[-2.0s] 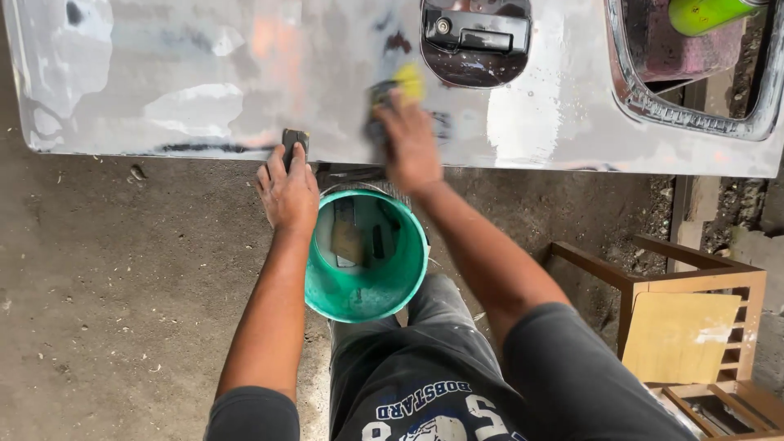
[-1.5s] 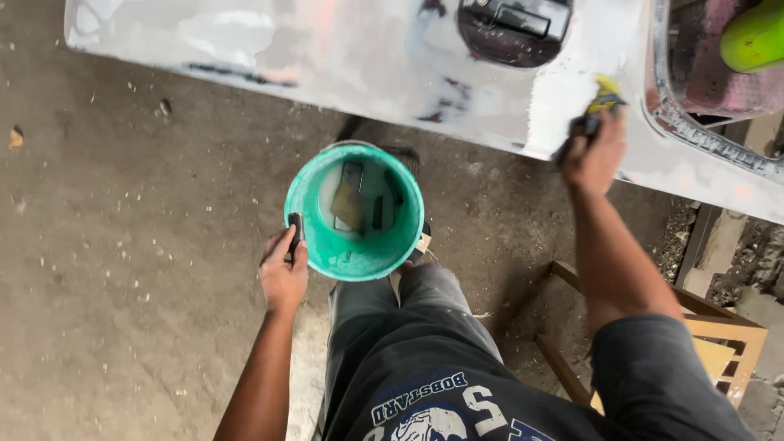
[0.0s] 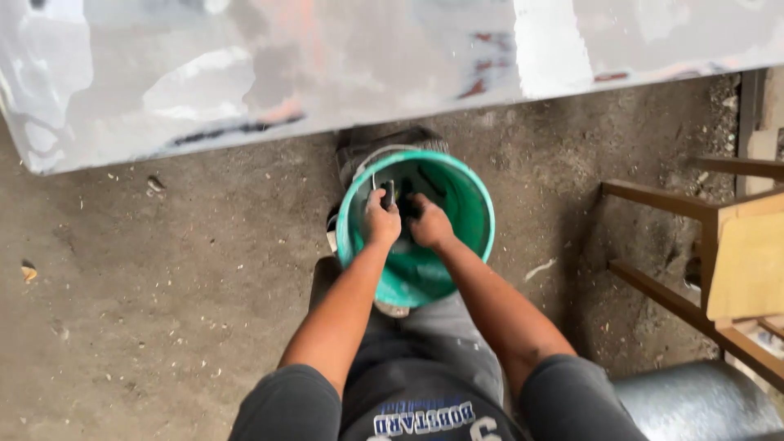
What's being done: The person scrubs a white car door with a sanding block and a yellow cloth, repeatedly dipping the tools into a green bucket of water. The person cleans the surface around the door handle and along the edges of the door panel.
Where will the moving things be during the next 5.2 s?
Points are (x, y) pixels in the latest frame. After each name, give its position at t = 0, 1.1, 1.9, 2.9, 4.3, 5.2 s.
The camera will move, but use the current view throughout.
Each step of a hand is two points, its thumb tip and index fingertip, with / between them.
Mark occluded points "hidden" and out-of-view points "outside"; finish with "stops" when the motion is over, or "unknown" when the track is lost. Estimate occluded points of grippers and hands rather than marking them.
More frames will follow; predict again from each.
dark sanding block: (388, 195) (391, 194) (432, 193) (397, 205) (66, 22) (113, 42)
yellow and dark gray cloth: (412, 206) (419, 194) (445, 212) (458, 278) outside outside
left hand: (393, 202)/(382, 190) (399, 191)/(385, 186) (429, 202)/(432, 195) (406, 206)/(406, 190) (90, 47)/(60, 11) (129, 78)/(114, 39)
right hand: (410, 218)/(411, 194) (405, 195)/(418, 190) (442, 199)/(441, 203) (548, 303)/(537, 282) outside outside

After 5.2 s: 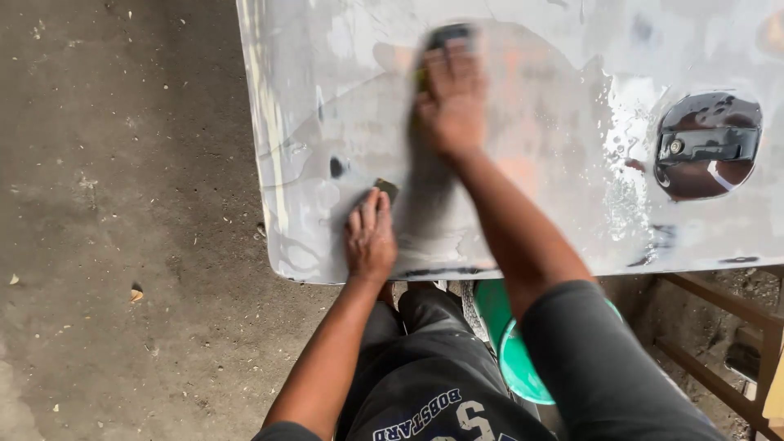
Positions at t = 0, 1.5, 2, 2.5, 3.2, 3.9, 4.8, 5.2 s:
dark sanding block: (381, 196) (503, 213) (507, 199) (463, 132) (518, 195) (515, 76) (550, 171) (566, 214)
yellow and dark gray cloth: (443, 55) (587, 149) (577, 150) (588, 150) (618, 143) (626, 145) (643, 143) (638, 137)
left hand: (386, 222)/(383, 195) (503, 258)/(513, 210) (508, 251)/(523, 206) (498, 185)/(483, 133) (525, 243)/(532, 188) (545, 121)/(531, 69) (564, 223)/(586, 174) (556, 266)/(579, 217)
right hand: (423, 99)/(434, 54) (567, 183)/(602, 152) (560, 189)/(584, 157) (588, 177)/(610, 161) (613, 164)/(645, 132) (625, 163)/(658, 135) (644, 157)/(677, 135) (629, 158)/(661, 131)

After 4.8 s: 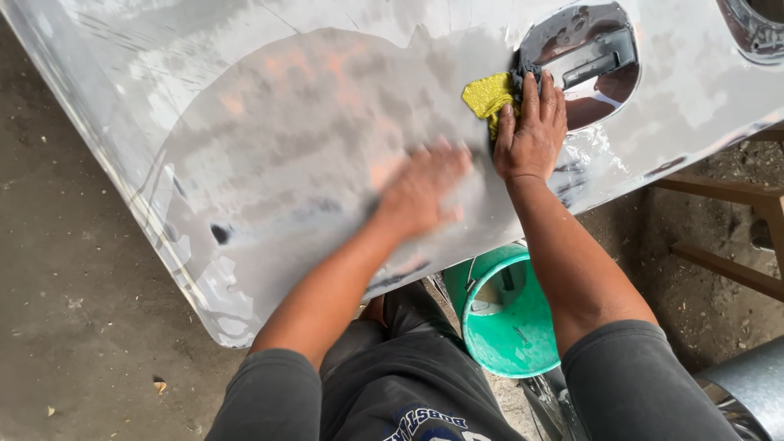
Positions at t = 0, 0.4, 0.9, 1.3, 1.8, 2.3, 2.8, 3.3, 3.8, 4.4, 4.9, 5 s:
dark sanding block: (420, 159) (456, 193) (444, 182) (446, 169) (448, 165) (434, 130) (435, 112) (425, 100) (388, 82) (378, 120) (413, 147) (439, 230)
left hand: (458, 203)/(456, 148) (466, 248)/(468, 192) (456, 241)/(464, 187) (475, 233)/(470, 173) (485, 220)/(473, 160) (474, 188)/(464, 128) (469, 175)/(464, 112) (465, 156)/(453, 95) (433, 133)/(408, 76) (417, 180)/(397, 126) (448, 205)/(433, 146) (453, 292)/(458, 238)
right hand: (507, 108)/(530, 73) (493, 115)/(511, 76) (477, 123)/(493, 82) (487, 119)/(497, 79) (492, 120)/(500, 82) (493, 121)/(501, 80) (493, 126)/(502, 82) (497, 123)/(503, 82) stops

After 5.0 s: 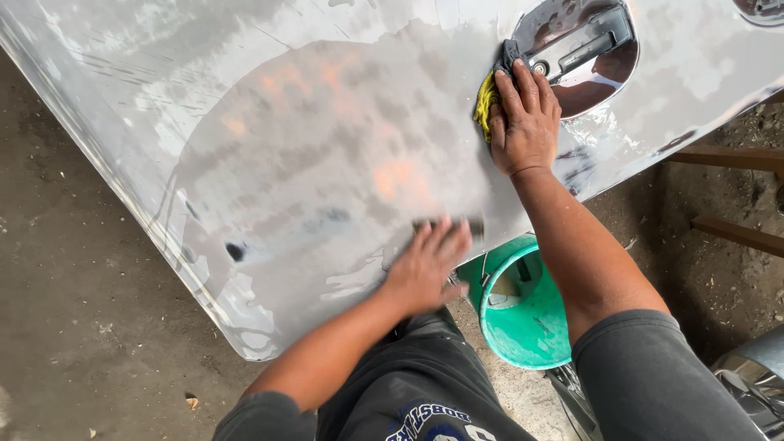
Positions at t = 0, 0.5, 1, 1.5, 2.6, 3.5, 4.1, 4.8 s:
dark sanding block: (447, 228) (375, 206) (359, 182) (268, 217) (473, 218) (452, 109) (479, 198) (428, 113)
yellow and dark gray cloth: (495, 86) (494, 85) (493, 92) (475, 75) (523, 96) stops
left hand: (466, 289)/(466, 234) (422, 254)/(392, 204) (411, 219)/(375, 176) (317, 228)/(272, 208) (477, 269)/(493, 228) (487, 165)/(475, 104) (489, 245)/(490, 185) (445, 173)/(444, 116)
right hand: (497, 114)/(499, 74) (497, 112)/(498, 71) (498, 112)/(500, 72) (466, 96)/(480, 54) (516, 122)/(538, 87) stops

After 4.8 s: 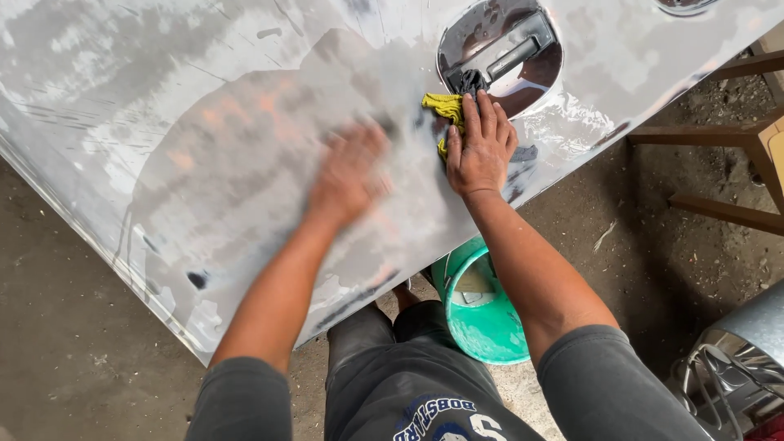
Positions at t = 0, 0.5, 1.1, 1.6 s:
dark sanding block: (364, 131) (379, 117) (293, 132) (289, 135)
yellow and dark gray cloth: (452, 105) (450, 106) (422, 114) (420, 114)
left hand: (389, 187)/(380, 133) (402, 171)/(394, 118) (345, 156)/(305, 121) (339, 157)/(301, 122)
right hand: (454, 132)/(468, 97) (455, 131)/(467, 98) (423, 159)/(418, 122) (428, 150)/(426, 112)

